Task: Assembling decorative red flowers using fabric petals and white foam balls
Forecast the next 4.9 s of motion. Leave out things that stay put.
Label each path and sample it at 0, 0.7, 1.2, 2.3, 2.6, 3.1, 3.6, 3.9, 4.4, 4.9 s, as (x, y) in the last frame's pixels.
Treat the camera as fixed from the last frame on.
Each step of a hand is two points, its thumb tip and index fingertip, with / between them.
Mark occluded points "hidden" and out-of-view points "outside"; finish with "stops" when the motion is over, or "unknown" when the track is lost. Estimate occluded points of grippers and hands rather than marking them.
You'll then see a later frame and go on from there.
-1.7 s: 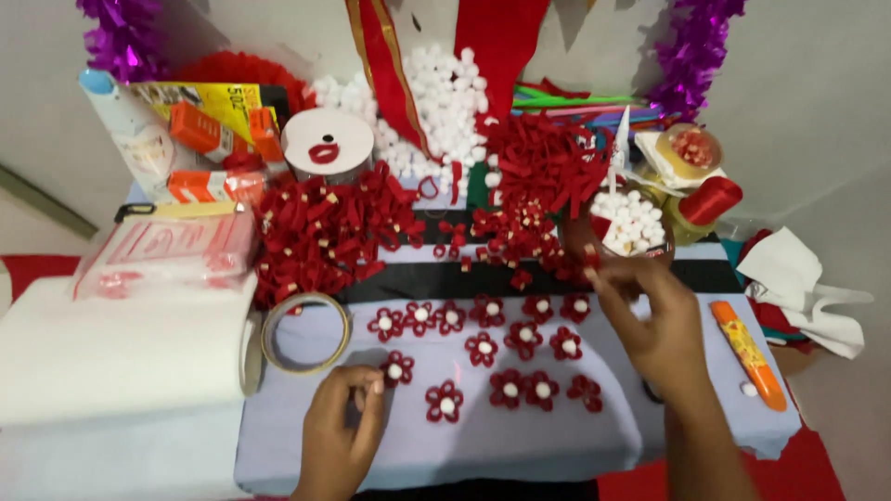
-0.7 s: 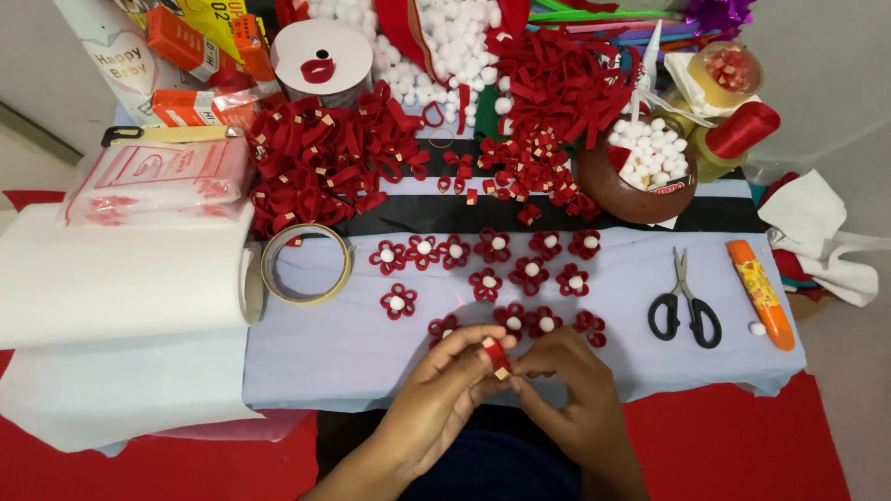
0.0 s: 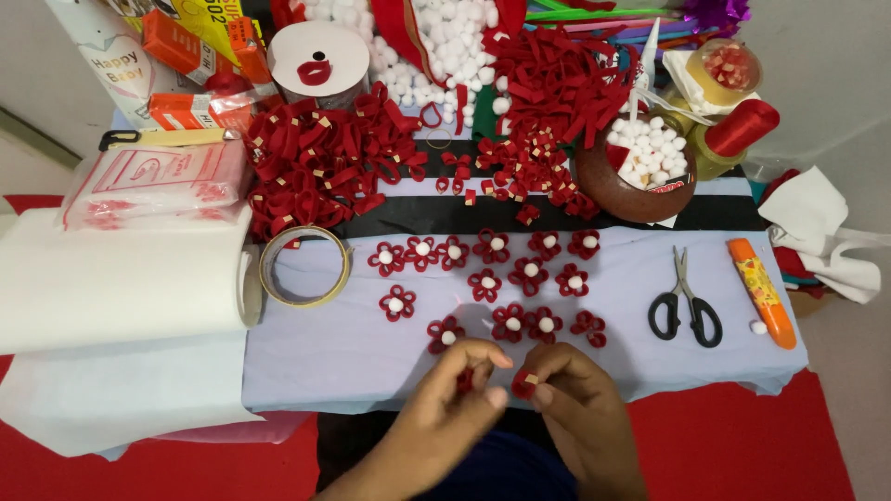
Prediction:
red fabric loop petal: (525, 384) (520, 394) (517, 394) (566, 355) (565, 355) (569, 350) (578, 337) stops
left hand: (501, 393)/(509, 367) (508, 396)/(509, 379) (505, 394)/(509, 378) (498, 396)/(508, 376) (497, 397)/(507, 378) (493, 393)/(501, 377) (493, 390)/(502, 376) (491, 388)/(500, 374) (477, 380)/(486, 375) (478, 380)/(490, 376)
right hand: (535, 388)/(534, 387) (534, 401)/(532, 391) (530, 406)/(529, 389) (580, 363)/(580, 354) (572, 371)/(575, 366) (572, 361)/(572, 352) (588, 346)/(582, 336) (583, 350)/(588, 330) (570, 351)/(596, 333) (575, 347)/(595, 326)

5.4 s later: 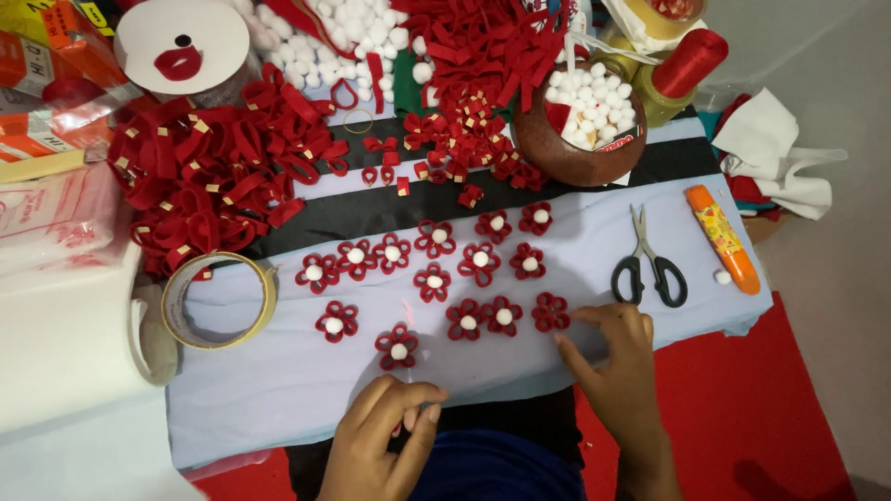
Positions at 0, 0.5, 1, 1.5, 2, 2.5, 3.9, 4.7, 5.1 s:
red fabric loop petal: hidden hidden hidden hidden (401, 416) (454, 385) (476, 400) stops
left hand: (432, 409)/(445, 398) (433, 408)/(445, 400) (432, 410)/(444, 401) (432, 408)/(443, 398) (436, 414)/(446, 401) (400, 361)/(466, 325) (464, 406)/(465, 394) (473, 404)/(462, 398) (464, 400)/(467, 396)
right hand: (556, 338)/(571, 314) (558, 326)/(569, 315) (538, 341)/(567, 343) (542, 334)/(560, 336) (553, 340)/(584, 327) (448, 414)/(463, 375) (478, 408)/(477, 400) (484, 401)/(482, 394) (483, 405)/(483, 397)

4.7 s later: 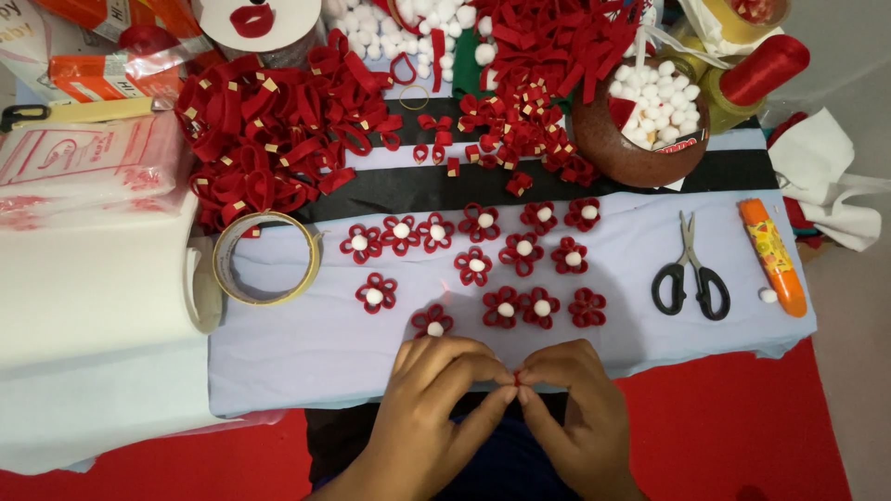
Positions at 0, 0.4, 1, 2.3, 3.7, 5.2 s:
red fabric loop petal: (517, 379) (518, 379) (519, 382) (601, 308) (607, 235) (605, 238)
left hand: (515, 386)/(504, 379) (506, 381)/(508, 378) (502, 384)/(503, 380) (464, 378)/(465, 366) (333, 299)/(341, 293) (336, 299)/(344, 293)
right hand: (522, 385)/(520, 378) (521, 389)/(522, 381) (531, 399)/(536, 381) (606, 311)/(603, 308) (600, 252)/(602, 227) (606, 254)/(603, 234)

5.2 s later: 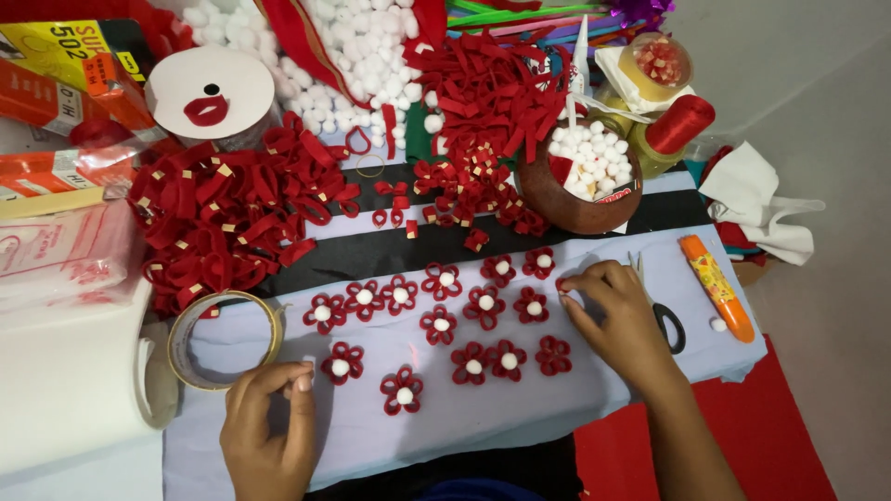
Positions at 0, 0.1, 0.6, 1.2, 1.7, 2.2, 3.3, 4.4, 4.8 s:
red fabric loop petal: hidden hidden hidden hidden hidden (537, 220) (525, 322) (543, 362) (538, 391)
left hand: (299, 378)/(307, 371) (300, 379)/(307, 370) (302, 378)/(308, 369) (301, 382)/(309, 371) (307, 384)/(315, 370) (305, 383)/(313, 371) (360, 400)/(341, 358) (401, 221)/(386, 169) (465, 398)/(464, 358)
right hand: (564, 302)/(559, 283) (562, 299)/(559, 282) (561, 302)/(564, 283) (532, 212)/(527, 214) (490, 232)/(483, 224) (538, 221)/(539, 198) (537, 316)/(529, 333) (591, 385)/(549, 355) (595, 413)/(533, 389)

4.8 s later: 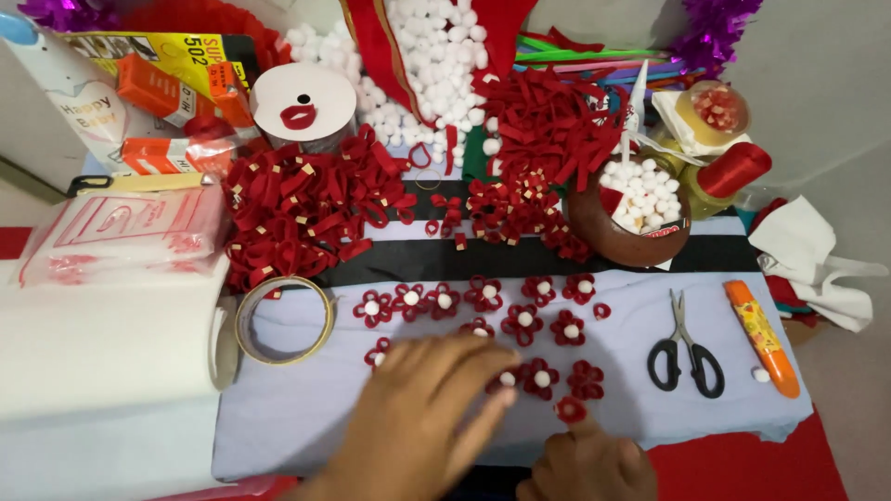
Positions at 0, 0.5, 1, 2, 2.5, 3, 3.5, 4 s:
red fabric loop petal: (569, 409) (555, 428) (539, 424) (590, 392) (616, 325) (622, 331) (616, 316) (615, 324)
left hand: (510, 392)/(513, 355) (541, 433)/(539, 413) (527, 425)/(519, 423) (531, 437)/(518, 418) (300, 376)/(299, 376) (292, 368)/(295, 365) (295, 365)/(296, 362) (299, 364)/(301, 360)
right hand: (627, 438)/(565, 406) (623, 457)/(553, 420) (585, 444)/(538, 403) (599, 401)/(599, 385) (622, 334)/(620, 314) (641, 341)/(641, 332) (630, 338)/(626, 319) (619, 339)/(614, 308)

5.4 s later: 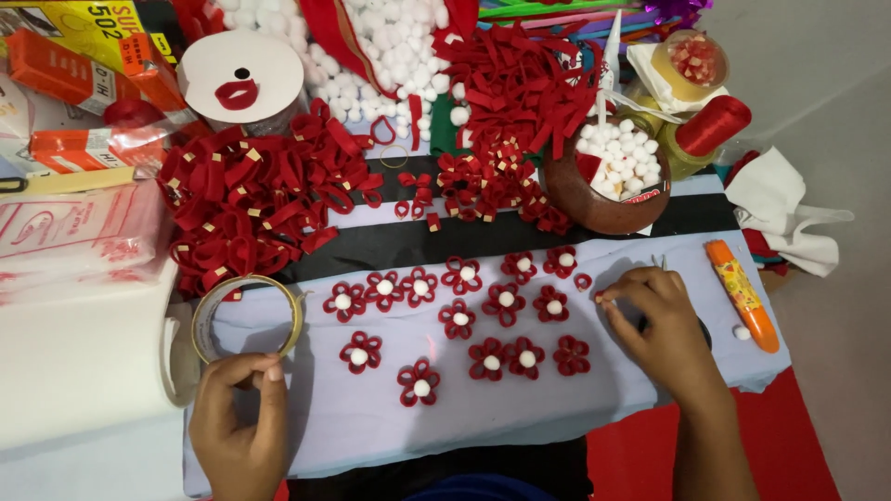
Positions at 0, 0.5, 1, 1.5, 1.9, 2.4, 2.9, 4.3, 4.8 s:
red fabric loop petal: (582, 281) (582, 281) (583, 283) (594, 292) stops
pair of red fabric petals: hidden hidden hidden hidden hidden hidden hidden (617, 335) (519, 449)
left hand: (269, 368)/(274, 362) (271, 367)/(274, 362) (272, 367)/(275, 362) (272, 366)/(274, 361) (272, 366)/(276, 361) (274, 368)/(277, 363) (274, 372)/(279, 366) (259, 372)/(261, 372) (479, 474)/(480, 432)
right hand: (604, 309)/(598, 296) (592, 305)/(597, 287) (594, 294)/(583, 282) (605, 306)/(598, 294) (607, 303)/(598, 292) (595, 270)/(591, 260) (477, 225)/(474, 213) (631, 349)/(638, 349) (536, 467)/(538, 456)

